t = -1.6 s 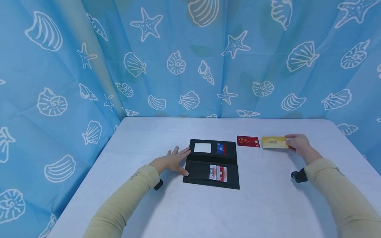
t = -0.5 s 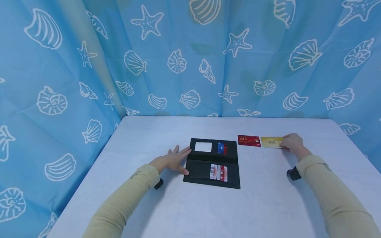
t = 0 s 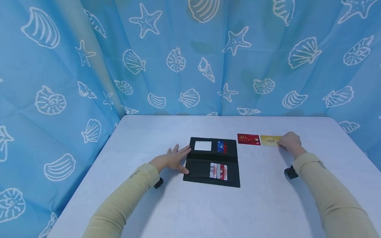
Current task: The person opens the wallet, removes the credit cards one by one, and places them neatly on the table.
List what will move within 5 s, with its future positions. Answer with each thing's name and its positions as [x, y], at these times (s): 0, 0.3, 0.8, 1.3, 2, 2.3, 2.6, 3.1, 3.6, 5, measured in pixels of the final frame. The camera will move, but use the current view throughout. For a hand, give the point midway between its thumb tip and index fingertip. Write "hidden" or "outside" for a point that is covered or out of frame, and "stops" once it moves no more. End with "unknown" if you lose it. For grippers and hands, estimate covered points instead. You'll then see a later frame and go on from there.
right hand: [282, 141] [281, 142] [281, 141] [283, 141] [269, 145] [261, 147] [253, 150] [242, 156] [234, 162] [228, 163]

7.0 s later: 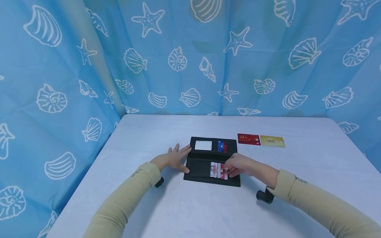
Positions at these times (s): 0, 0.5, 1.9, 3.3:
white card with pink circles: [226, 172] [226, 171] [235, 173] [253, 165]
right hand: [226, 163] [226, 163] [242, 166] [261, 159]

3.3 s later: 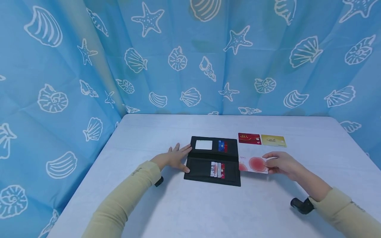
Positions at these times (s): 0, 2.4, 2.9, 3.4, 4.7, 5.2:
white card with pink circles: [254, 165] hidden [301, 142] [299, 142] hidden [297, 142]

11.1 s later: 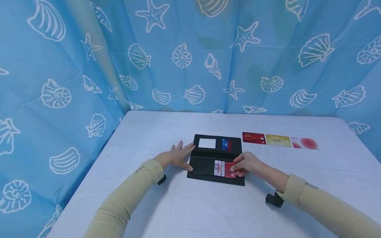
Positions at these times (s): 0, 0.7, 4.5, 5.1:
red VIP card: [230, 170] [237, 171] [332, 147] [330, 144]
right hand: [233, 163] [246, 165] [333, 151] [332, 151]

